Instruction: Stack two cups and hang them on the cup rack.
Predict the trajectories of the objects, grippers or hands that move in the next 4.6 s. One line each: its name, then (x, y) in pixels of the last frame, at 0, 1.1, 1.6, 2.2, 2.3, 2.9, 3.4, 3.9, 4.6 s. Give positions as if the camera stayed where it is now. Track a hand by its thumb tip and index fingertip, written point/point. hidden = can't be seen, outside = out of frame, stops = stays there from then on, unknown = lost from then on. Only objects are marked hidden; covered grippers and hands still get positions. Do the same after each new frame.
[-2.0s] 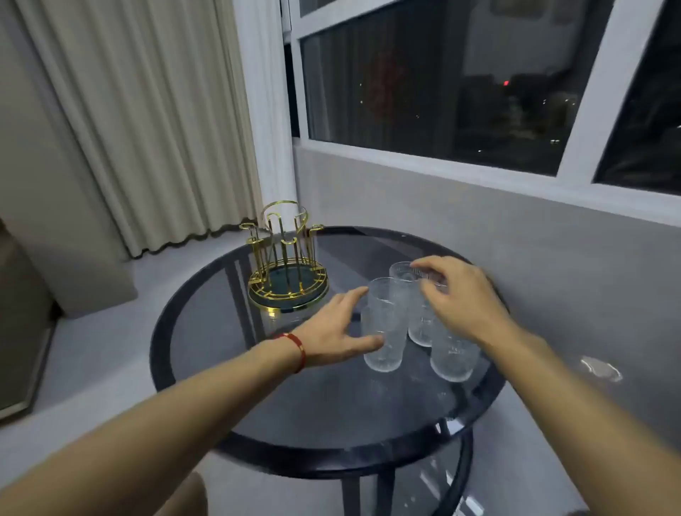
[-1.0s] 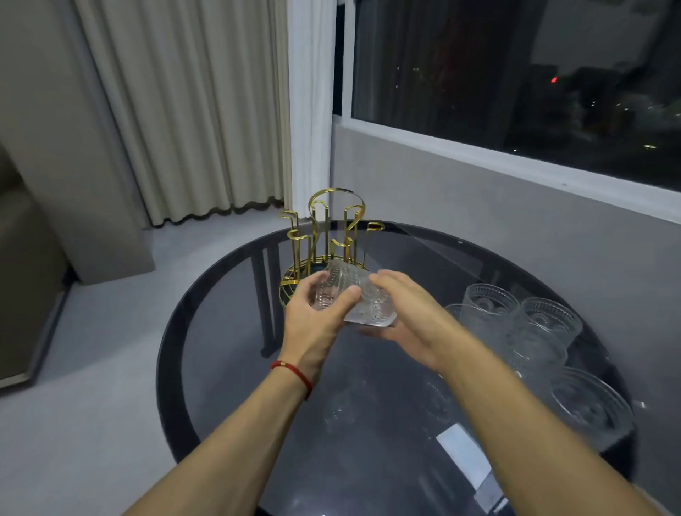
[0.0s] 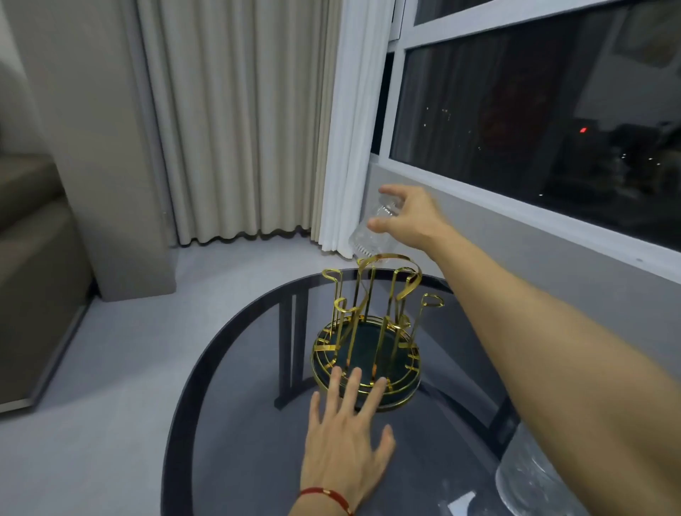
clear textured glass cup: (375, 231) (363, 283) stops
clear textured glass cup: (532, 477) (532, 477) (573, 507) (540, 503) (510, 493) (457, 425) (472, 250) (411, 276) (401, 290)
left hand: (392, 425)/(382, 370) (385, 423)/(380, 371) (497, 485)/(478, 412) outside/(501, 417) (548, 497)/(475, 411) (426, 411)/(423, 396) (395, 430)/(381, 401) stops
right hand: (368, 225)/(380, 188) (385, 219)/(381, 224) (580, 514)/(558, 484) outside/(584, 499) outside/(555, 489) (479, 422)/(480, 401) (473, 231)/(504, 214) (411, 267)/(405, 237) (422, 293)/(406, 256)

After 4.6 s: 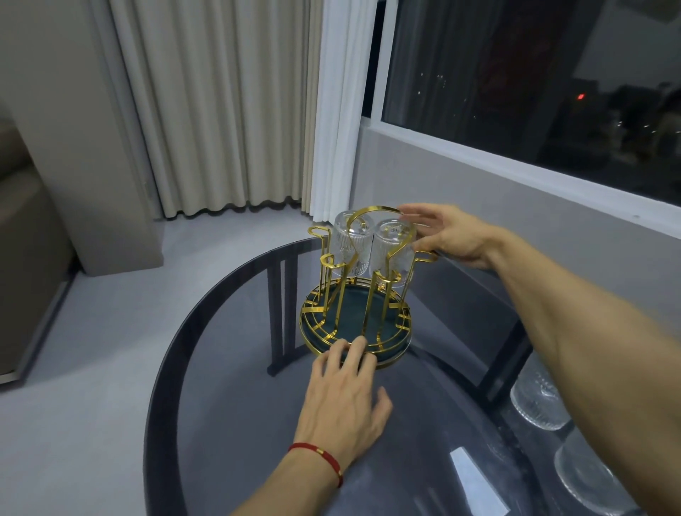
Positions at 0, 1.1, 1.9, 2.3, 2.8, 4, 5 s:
clear textured glass cup: hidden outside (523, 484) (451, 372) (360, 197) (317, 257) (320, 258)
clear textured glass cup: (593, 475) (593, 475) (593, 475) (593, 475) (593, 475) hidden (618, 462)
left hand: (383, 387)/(370, 365) outside/(584, 474) outside/(526, 427) (443, 372)/(412, 334) (372, 394)/(359, 342) (366, 388)/(357, 343) (562, 499)/(551, 423)
right hand: (415, 251)/(398, 213) outside outside/(555, 440) (484, 381)/(463, 362) (362, 189)/(395, 136) (310, 245)/(318, 222) (617, 498)/outside

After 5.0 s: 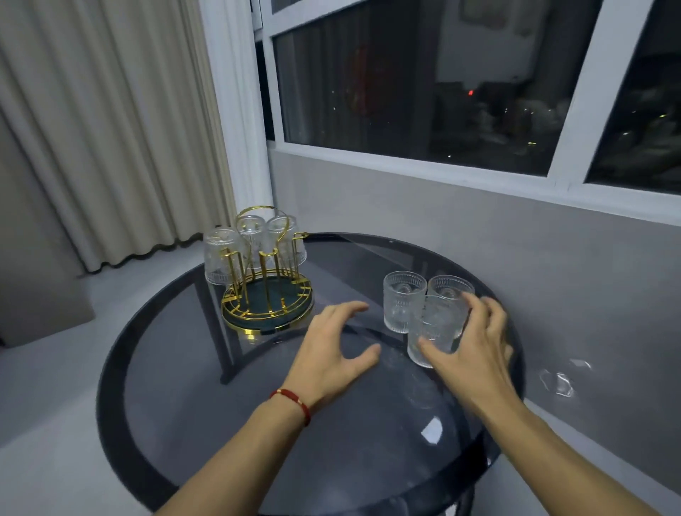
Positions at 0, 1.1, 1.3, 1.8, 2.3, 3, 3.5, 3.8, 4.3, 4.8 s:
clear textured glass cup: (432, 331) (336, 322) (322, 304) (333, 238) (301, 237) (296, 255) stops
clear textured glass cup: (451, 298) (451, 298) (451, 298) (451, 298) (451, 298) (451, 298) (451, 298) (451, 298) (463, 292) (323, 309)
left hand: (376, 348)/(367, 309) (345, 313)/(321, 295) (323, 296)/(301, 284) (281, 336)/(271, 304) (280, 336)/(271, 306) (280, 338)/(273, 308) (331, 348)/(332, 309) (378, 344)/(365, 299) (373, 336)/(359, 300) (316, 297)/(294, 286)
right hand: (417, 343)/(459, 297) (333, 334)/(337, 299) (340, 295)/(323, 301) (330, 223)/(356, 207) (286, 228)/(305, 196) (294, 261)/(306, 221) (391, 327)/(387, 298) (443, 328)/(488, 309) (437, 302)/(479, 284) (332, 306)/(334, 298)

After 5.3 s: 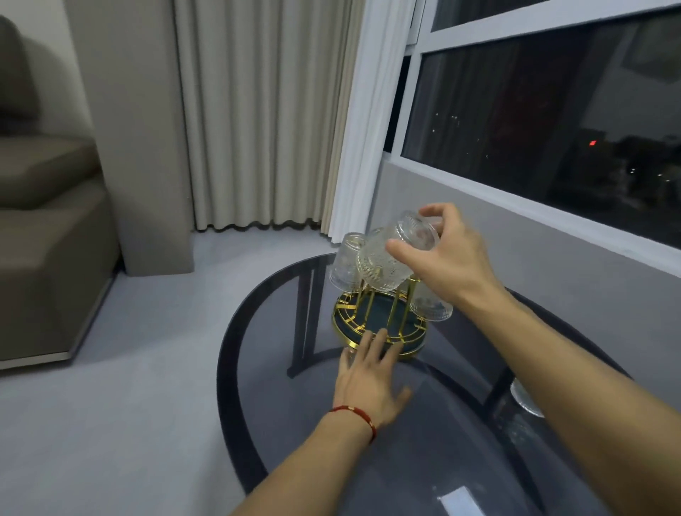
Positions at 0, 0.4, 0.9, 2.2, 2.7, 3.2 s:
clear textured glass cup: (396, 252) (370, 264) (366, 287) stops
clear textured glass cup: (526, 398) (526, 398) (526, 398) (519, 379) (463, 356) (457, 287)
left hand: (409, 384)/(398, 338) (406, 385)/(393, 340) (403, 381)/(392, 342) (521, 393)/(484, 346) (469, 331)/(435, 312) (397, 382)/(393, 340)
right hand: (388, 242)/(419, 210) (359, 250)/(387, 225) (354, 264)/(377, 256) (502, 411)/(531, 372) (482, 364)/(459, 354) (458, 285)/(484, 243)

